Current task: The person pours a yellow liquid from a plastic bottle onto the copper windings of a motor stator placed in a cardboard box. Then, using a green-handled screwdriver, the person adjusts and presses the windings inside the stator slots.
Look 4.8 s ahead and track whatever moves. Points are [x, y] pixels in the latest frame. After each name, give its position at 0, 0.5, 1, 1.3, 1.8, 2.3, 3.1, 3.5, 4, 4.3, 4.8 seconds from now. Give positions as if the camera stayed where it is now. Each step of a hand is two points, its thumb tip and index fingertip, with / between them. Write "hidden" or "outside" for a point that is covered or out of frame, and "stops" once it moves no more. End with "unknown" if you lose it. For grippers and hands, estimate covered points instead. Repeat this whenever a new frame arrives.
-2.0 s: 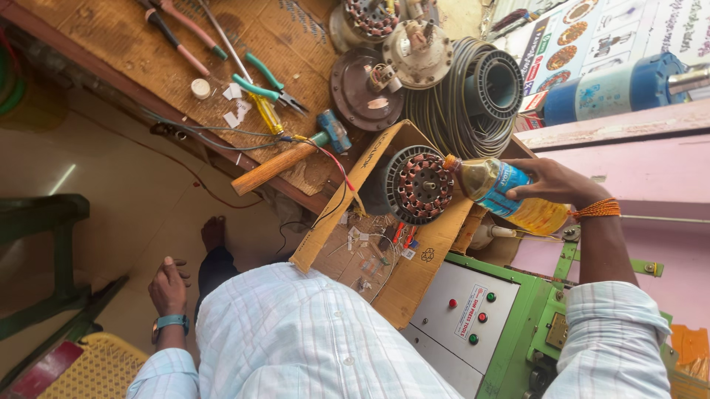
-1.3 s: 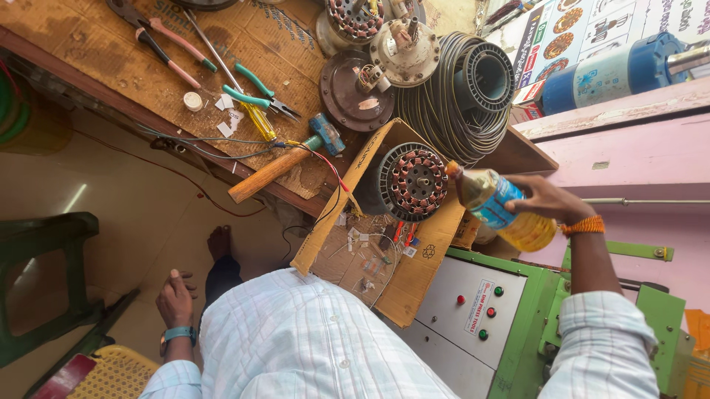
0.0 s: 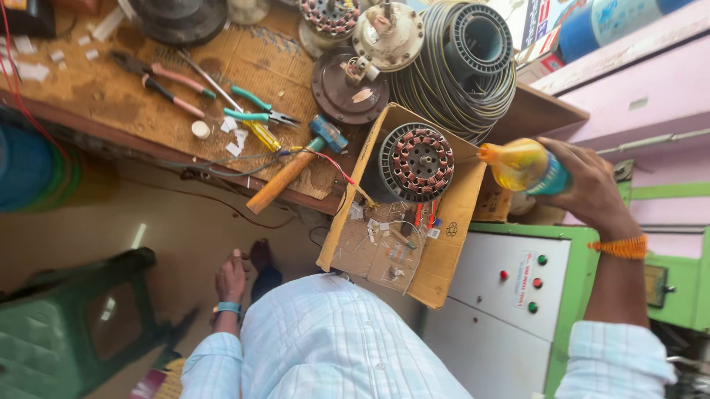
plastic bottle of yellow liquid with blue label: [535, 170] [466, 123] [460, 125] [475, 123] [454, 132] [455, 124] [518, 183] [552, 287] [334, 220] [51, 86] [92, 55]
left hand: [236, 247]/[244, 254] [230, 288]/[246, 294] [228, 281]/[246, 286] [226, 279]/[244, 284] [226, 280]/[244, 286] [227, 282]/[245, 289] [209, 253]/[226, 256] [373, 222]/[390, 208] [344, 242]/[299, 182] [118, 116]/[54, 90] [140, 84]/[51, 49]
right hand: [533, 197]/[540, 139] [506, 135]/[484, 89] [497, 136]/[469, 91] [505, 136]/[482, 95] [490, 144]/[461, 102] [495, 136]/[464, 93] [515, 200]/[521, 162] [504, 258]/[534, 233] [393, 275]/[395, 212] [361, 252]/[355, 232] [347, 267]/[346, 253]

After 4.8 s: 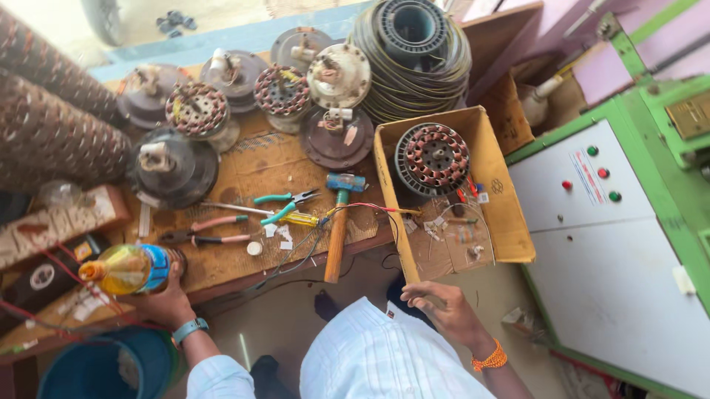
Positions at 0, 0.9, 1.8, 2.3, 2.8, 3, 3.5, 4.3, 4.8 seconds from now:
plastic bottle of yellow liquid with blue label: [135, 269] [317, 206] stops
green-handled screwdriver: [435, 155] [435, 155] [452, 164] [462, 170] [467, 174] [454, 175] [444, 175] [447, 169] [481, 181]
motor stator with copper windings: [435, 156] [435, 156] [435, 156] [435, 156] [435, 156] [435, 156] [484, 147] stops
left hand: [176, 261]/[107, 284] [521, 137]/[515, 128] [493, 194]/[489, 187] [483, 220]/[477, 221] [522, 136]/[519, 128] [522, 135]/[521, 128] [518, 138]/[514, 119] [512, 146]/[506, 111] [519, 144]/[518, 105]
right hand: [415, 300]/[407, 289] [640, 229]/[630, 223] [465, 156]/[455, 130] [553, 129]/[544, 135] [576, 134]/[584, 118] [566, 131]/[575, 114] [550, 130]/[554, 125] [553, 133]/[562, 120] [582, 142]/[580, 139]

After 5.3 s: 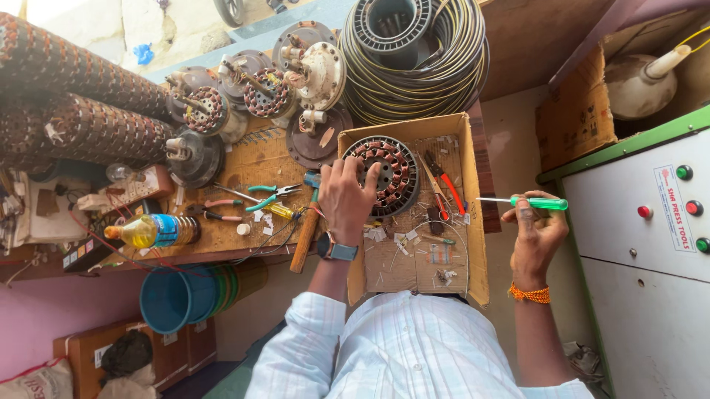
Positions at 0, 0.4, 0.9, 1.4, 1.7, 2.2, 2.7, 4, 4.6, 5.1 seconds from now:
green-handled screwdriver: [524, 202] [536, 202] [548, 213] [547, 218] [551, 219] [553, 218] [552, 218] [564, 218] [566, 221] [566, 230]
left hand: [378, 167]/[359, 167] [384, 171]/[367, 171] [398, 207]/[389, 187] [399, 208]/[394, 192] [400, 205]/[396, 183] [406, 200]/[397, 190] [402, 199]/[371, 173] [383, 172]/[372, 160] [382, 173]/[367, 181] [384, 187]/[367, 179]
right hand: [520, 201]/[527, 196] [533, 199]/[541, 195] [546, 209]/[552, 206] [546, 213]/[552, 210] [550, 214]/[557, 212] [554, 214]/[558, 213] [553, 213]/[557, 210] [564, 213]/[568, 211] [566, 218]/[571, 216] [568, 224]/[570, 224]

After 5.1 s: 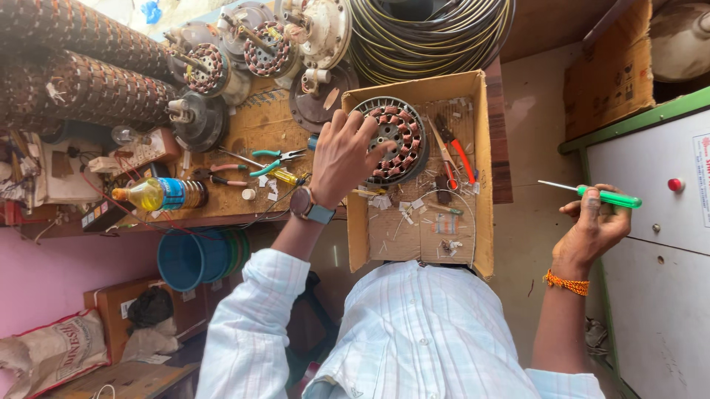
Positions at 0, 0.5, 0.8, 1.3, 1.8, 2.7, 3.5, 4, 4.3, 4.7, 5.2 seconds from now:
green-handled screwdriver: [590, 193] [583, 194] [578, 198] [584, 205] [581, 205] [589, 205] [592, 201] [502, 143] [457, 125] [459, 130] [451, 128]
motor stator with copper windings: [388, 140] [388, 138] [390, 136] [385, 140] [393, 133] [386, 132] [387, 128] [381, 131] stops
left hand: [390, 145]/[372, 136] [398, 180]/[395, 162] [400, 177]/[399, 159] [398, 176]/[388, 126] [402, 165]/[389, 156] [412, 160]/[386, 150] [411, 148]/[387, 149] [405, 133]/[376, 102] [404, 128]/[366, 79] [403, 133]/[368, 81] [409, 138]/[375, 87]
right hand: [593, 187]/[596, 187] [584, 191]/[589, 188] [579, 195]/[583, 193] [586, 201]/[590, 200] [583, 201]/[586, 199] [592, 201]/[595, 200] [594, 197]/[598, 196] [499, 140]/[503, 134] [455, 122]/[458, 116] [454, 128]/[458, 123] [446, 126]/[449, 119]

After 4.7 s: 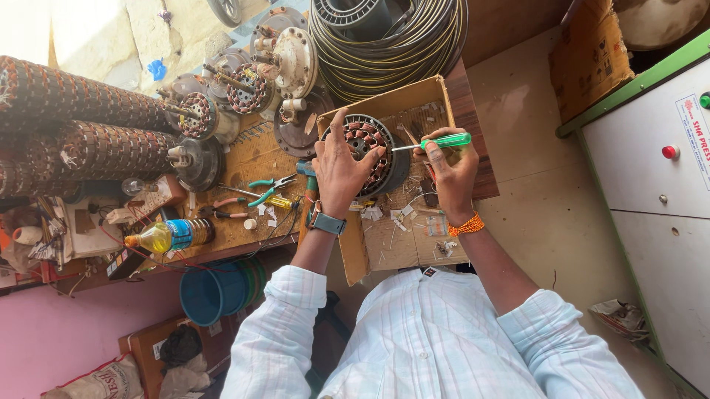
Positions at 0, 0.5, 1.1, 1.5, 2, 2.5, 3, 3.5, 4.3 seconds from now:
green-handled screwdriver: [433, 143] [425, 142] [421, 143] [422, 149] [421, 165] [415, 159] [411, 163] [460, 165] [430, 191]
left hand: [383, 151]/[342, 108] [390, 156]/[350, 112] [387, 156]/[349, 109] [387, 155]/[349, 107] [388, 155]/[349, 106] [387, 155]/[349, 104] [374, 152]/[340, 111] [368, 147]/[348, 160] [365, 158]/[351, 144]
right hand: [428, 142]/[432, 136] [420, 140]/[423, 133] [412, 140]/[418, 134] [408, 147]/[413, 142] [410, 162]/[417, 158] [400, 159]/[409, 152] [399, 167]/[407, 159] [453, 160]/[458, 158] [425, 185]/[426, 183]

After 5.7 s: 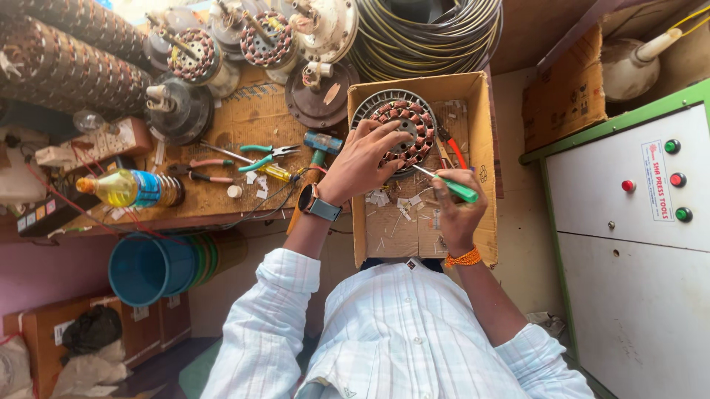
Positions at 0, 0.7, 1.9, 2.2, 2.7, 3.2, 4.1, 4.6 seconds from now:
green-handled screwdriver: [446, 183] [451, 174] [528, 182] [539, 191] [544, 192] [475, 153] [449, 173] [445, 173]
motor stator with copper windings: [399, 133] [397, 129] [399, 128] [402, 126] stops
left hand: [400, 165]/[410, 135] [388, 164]/[405, 116] [413, 166]/[414, 114] [413, 161]/[414, 113] [410, 155]/[395, 143] [420, 149]/[397, 135] [419, 145]/[394, 131] [415, 146]/[395, 132]
right hand: [435, 179]/[440, 175] [440, 171]/[446, 165] [528, 177]/[524, 174] [538, 185]/[533, 184] [543, 185]/[536, 184] [470, 148]/[464, 146] [436, 168]/[443, 160] [435, 168]/[441, 160]

